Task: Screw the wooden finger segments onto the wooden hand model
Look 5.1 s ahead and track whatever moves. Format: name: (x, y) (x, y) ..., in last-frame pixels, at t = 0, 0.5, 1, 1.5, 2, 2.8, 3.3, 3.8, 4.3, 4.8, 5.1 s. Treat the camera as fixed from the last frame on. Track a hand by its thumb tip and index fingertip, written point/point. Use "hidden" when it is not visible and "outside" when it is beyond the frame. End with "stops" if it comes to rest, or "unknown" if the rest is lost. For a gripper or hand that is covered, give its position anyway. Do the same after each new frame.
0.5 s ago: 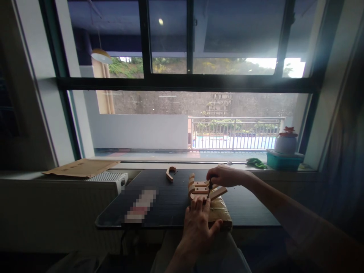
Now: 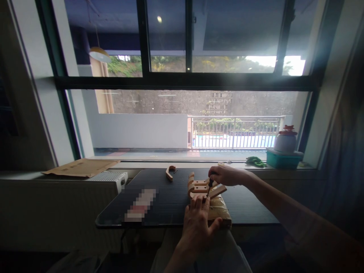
right hand: (211, 177)/(210, 180) (204, 180)/(205, 176) (205, 176)/(205, 178) (207, 180)/(202, 180) (207, 177)/(205, 178) (208, 176)/(210, 178) (205, 178)/(208, 175) (201, 176)/(208, 178) (202, 179)/(206, 176) (205, 177)/(207, 172) (203, 176)/(207, 178)

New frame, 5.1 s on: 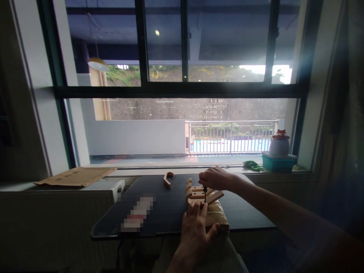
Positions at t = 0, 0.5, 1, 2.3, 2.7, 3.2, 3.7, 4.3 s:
right hand: (200, 182)/(205, 184) (208, 182)/(212, 180) (205, 183)/(206, 186) (202, 183)/(204, 178) (201, 183)/(205, 184) (201, 184)/(203, 179) (205, 184)/(207, 185) (200, 184)/(203, 180)

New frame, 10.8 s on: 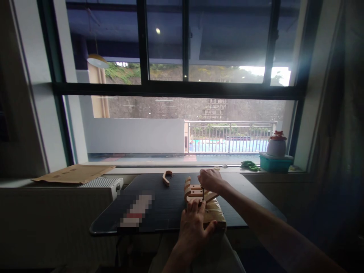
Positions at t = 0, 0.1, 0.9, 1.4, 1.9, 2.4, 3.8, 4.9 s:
black-handled screwdriver: (203, 188) (203, 188) (207, 188) (206, 189) (205, 189) (206, 187) (207, 187) (226, 213)
left hand: (214, 221)/(206, 201) (214, 221)/(205, 201) (214, 221)/(205, 201) (214, 221)/(206, 201) (214, 221)/(206, 201) (214, 222)/(205, 201) (215, 221)/(206, 201) (188, 177)/(191, 180)
right hand: (199, 183)/(201, 179) (200, 183)/(201, 179) (205, 183)/(206, 180) (204, 186)/(205, 183) (202, 186)/(203, 182) (205, 186)/(206, 183) (207, 188)/(207, 186) (220, 220)/(222, 215)

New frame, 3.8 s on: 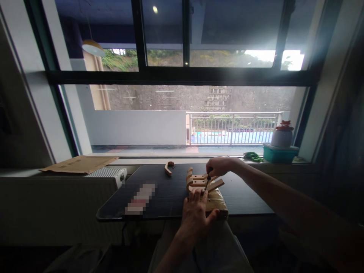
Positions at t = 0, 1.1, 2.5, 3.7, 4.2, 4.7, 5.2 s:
black-handled screwdriver: (209, 177) (227, 202) (225, 192) (212, 192) stops
hand model block with curved wooden fingers: (207, 193) (205, 194) (200, 187) (196, 189) stops
left hand: (216, 210)/(208, 191) (189, 167)/(193, 171) (189, 189)/(185, 167) (197, 182)/(197, 172) unknown
right hand: (209, 178)/(209, 176) (221, 208)/(223, 204) (229, 199)/(222, 192) (221, 198)/(209, 191) (215, 192)/(211, 188) (214, 191)/(214, 196) (217, 194)/(213, 196)

